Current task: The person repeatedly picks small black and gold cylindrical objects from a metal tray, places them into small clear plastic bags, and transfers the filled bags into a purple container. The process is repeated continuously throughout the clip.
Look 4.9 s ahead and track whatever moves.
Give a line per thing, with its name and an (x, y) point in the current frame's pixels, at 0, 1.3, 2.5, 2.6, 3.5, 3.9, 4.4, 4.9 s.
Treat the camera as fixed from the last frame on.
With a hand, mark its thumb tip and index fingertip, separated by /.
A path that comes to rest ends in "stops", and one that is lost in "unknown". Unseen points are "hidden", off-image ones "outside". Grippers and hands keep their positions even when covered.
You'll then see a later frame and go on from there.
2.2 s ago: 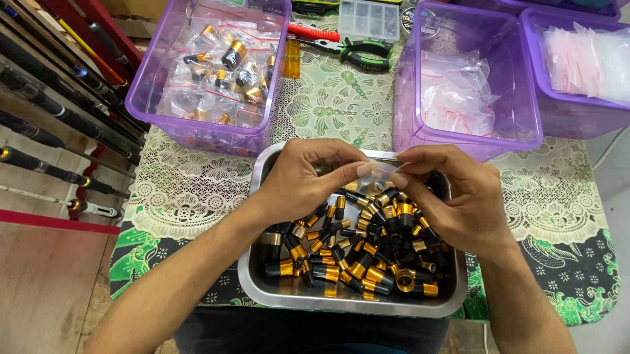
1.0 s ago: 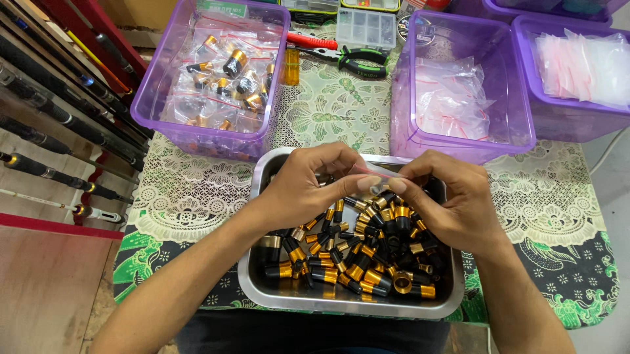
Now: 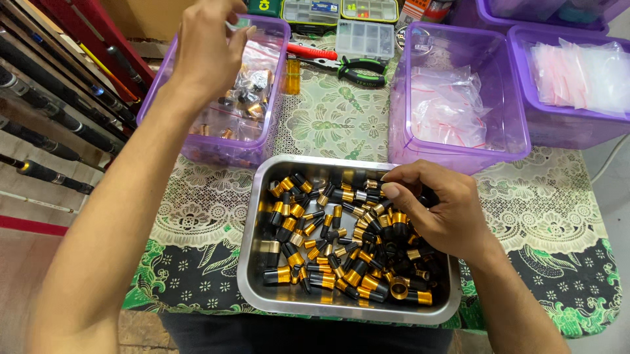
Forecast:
small clear zip bag: hidden (452, 99) (365, 185) (364, 185) (365, 184) (363, 191) (362, 204) (371, 206)
left hand: (249, 31)/(247, 14) (270, 87)/(274, 56) (365, 188)/(362, 195) (361, 192)/(365, 191) (363, 190)/(363, 190) (367, 201)/(357, 199) (364, 219)/(355, 209) (372, 228)/(372, 200)
right hand: (388, 189)/(387, 183) (457, 103)/(447, 97) (378, 188)/(391, 164) (373, 191)/(386, 174) (371, 193)/(378, 179) (368, 201)/(377, 193) (368, 215)/(383, 198) (376, 214)/(390, 203)

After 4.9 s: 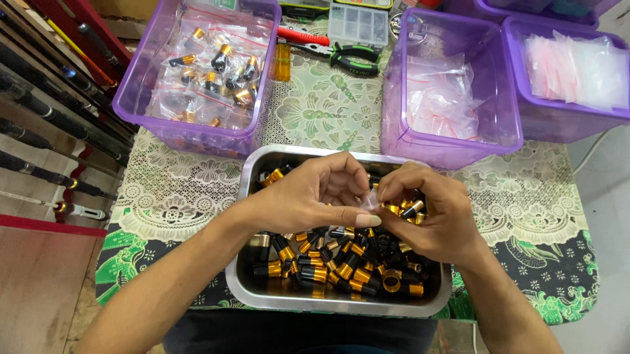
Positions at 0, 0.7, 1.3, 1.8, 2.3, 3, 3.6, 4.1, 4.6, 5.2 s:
small clear zip bag: (367, 201) (357, 190) (351, 170) (345, 169) (344, 169) (355, 178) (352, 177) (358, 178) (357, 185) (360, 190)
black and gold cylindrical cap: hidden hidden hidden hidden (354, 225) (386, 172) (334, 186) (345, 190) (358, 194) (361, 197)
left hand: (369, 224)/(368, 194) (372, 210)/(382, 183) (362, 185)/(367, 151) (360, 187)/(361, 151) (360, 184)/(360, 146) (362, 199)/(364, 167) (363, 196)/(365, 164) (361, 187)/(368, 161) (363, 177)/(368, 175) (361, 176)/(370, 175)
right hand: (372, 209)/(387, 197) (366, 214)/(353, 171) (388, 189)/(391, 161) (361, 229)/(358, 216) (361, 236)/(350, 213) (385, 188)/(398, 162) (374, 192)/(376, 182) (369, 202)/(365, 190) (378, 189)/(386, 164) (383, 179)/(380, 177)

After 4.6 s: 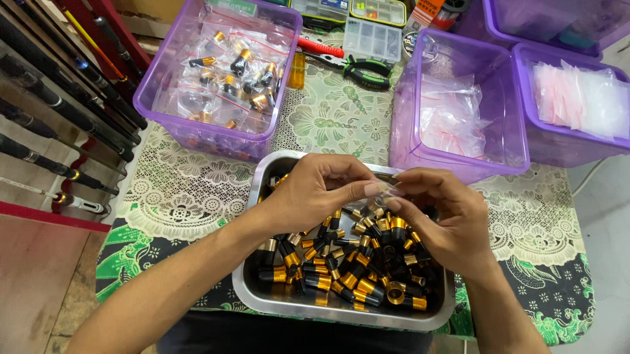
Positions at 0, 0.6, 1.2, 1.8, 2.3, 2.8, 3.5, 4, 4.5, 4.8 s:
small clear zip bag: (374, 196) (377, 200) (375, 203) (380, 202) (353, 172) (227, 37) (231, 47) stops
black and gold cylindrical cap: (372, 205) (376, 207) (370, 212) (376, 210) (360, 174) hidden hidden (226, 48) stops
small clear zip bag: hidden hidden hidden hidden hidden hidden hidden hidden (449, 96) (488, 99)
left hand: (380, 188)/(384, 186) (378, 187)/(386, 186) (381, 190)/(388, 199) (377, 182)/(383, 190) (358, 155)/(375, 153) (228, 38)/(219, 2) (225, 57)/(220, 81) (345, 123)/(344, 104) (376, 185)/(376, 176) (371, 176)/(376, 159)
right hand: (390, 201)/(400, 176) (397, 191)/(394, 189) (389, 195)/(389, 195) (398, 194)/(400, 201) (395, 198)/(395, 195) (389, 211)/(390, 204) (436, 163)/(441, 167) (428, 101)/(442, 103) (453, 101)/(456, 99) (502, 100)/(511, 94)

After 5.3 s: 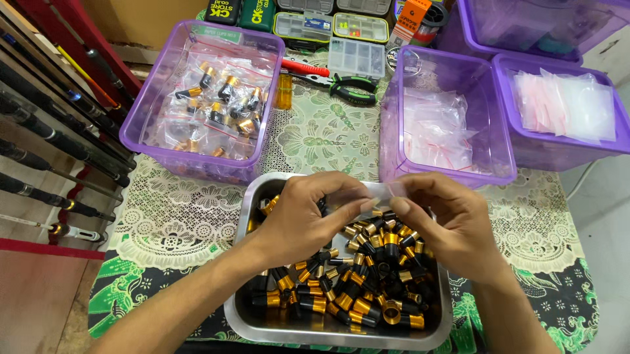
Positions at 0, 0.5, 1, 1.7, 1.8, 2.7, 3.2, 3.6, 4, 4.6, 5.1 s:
small clear zip bag: (379, 196) (372, 218) (362, 207) (362, 211) (358, 216) (339, 188) (322, 179) (324, 178) (331, 185) (323, 181) (324, 182)
left hand: (372, 207)/(370, 204) (368, 209)/(375, 210) (376, 237)/(375, 167) (368, 224)/(374, 192) (372, 230)/(375, 192) (352, 192)/(359, 166) (351, 193)/(357, 169) (347, 188)/(343, 153) (355, 196)/(352, 168) (346, 185)/(348, 155) (348, 187)/(349, 156)
right hand: (396, 206)/(389, 189) (387, 202)/(391, 222) (415, 235)/(372, 208) (374, 221)/(365, 215) (378, 223)/(365, 211) (386, 247)/(379, 225) (384, 220)/(380, 204) (364, 221)/(367, 200) (357, 233)/(364, 214) (338, 229)/(327, 201) (342, 233)/(335, 214)

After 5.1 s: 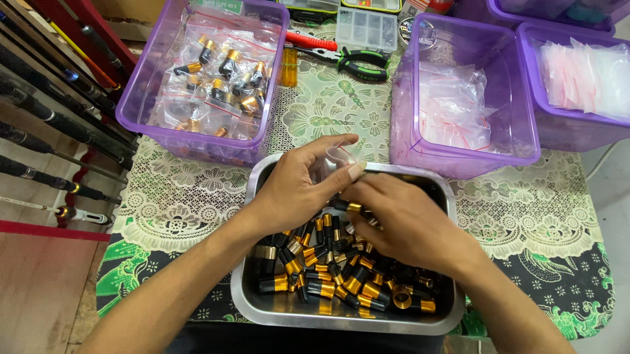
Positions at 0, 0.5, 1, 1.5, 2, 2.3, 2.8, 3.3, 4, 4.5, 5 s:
small clear zip bag: (333, 164) (345, 185) (350, 190) (357, 198) (368, 197) (370, 202) (375, 204) (370, 207) (378, 202) (284, 99) (188, 95)
black and gold cylindrical cap: (348, 206) (388, 172) (349, 195) (349, 210) (358, 210) (364, 210) (373, 209) (372, 212) (375, 209) (288, 130) (187, 117)
left hand: (358, 169)/(359, 137) (366, 204)/(371, 158) (372, 210)/(380, 179) (375, 231)/(393, 198) (375, 214)/(387, 194) (369, 191)/(375, 188) (373, 195)/(372, 196) (374, 200)/(380, 198) (373, 197)/(377, 192) (270, 80)/(272, 73) (175, 70)/(189, 57)
right hand: (351, 218)/(344, 198) (395, 186)/(396, 162) (383, 192)/(378, 171) (375, 208)/(375, 191) (389, 210)/(380, 199) (383, 207)/(381, 192) (391, 205)/(396, 185) (378, 202)/(381, 201) (397, 205)/(406, 210) (404, 204)/(403, 204) (395, 206)/(396, 207)

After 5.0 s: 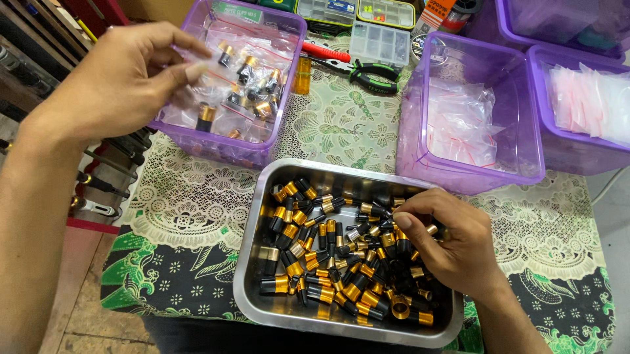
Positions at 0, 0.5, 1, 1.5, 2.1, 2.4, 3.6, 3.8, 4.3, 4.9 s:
small clear zip bag: (209, 96) (216, 114) (199, 118) (205, 115) (196, 108) stops
small clear zip bag: hidden hidden hidden hidden hidden hidden (414, 182) (369, 186) (365, 189) (358, 192)
left hand: (198, 72)/(211, 61) (220, 117)/(230, 107) (194, 116)/(175, 125) (214, 121)/(213, 108) (318, 134)/(317, 122) (365, 197)/(364, 171) (377, 213)/(364, 200) (374, 202)/(361, 201) (367, 200)/(345, 203) (361, 201)/(344, 204)
right hand: (399, 216)/(400, 217) (394, 216)/(395, 215) (392, 216)/(394, 215) (394, 215)/(394, 213) (468, 162)/(471, 155) (495, 125)/(489, 111) (436, 176)/(423, 169) (394, 193)/(385, 181) (385, 206)/(388, 195) (376, 208)/(373, 191)

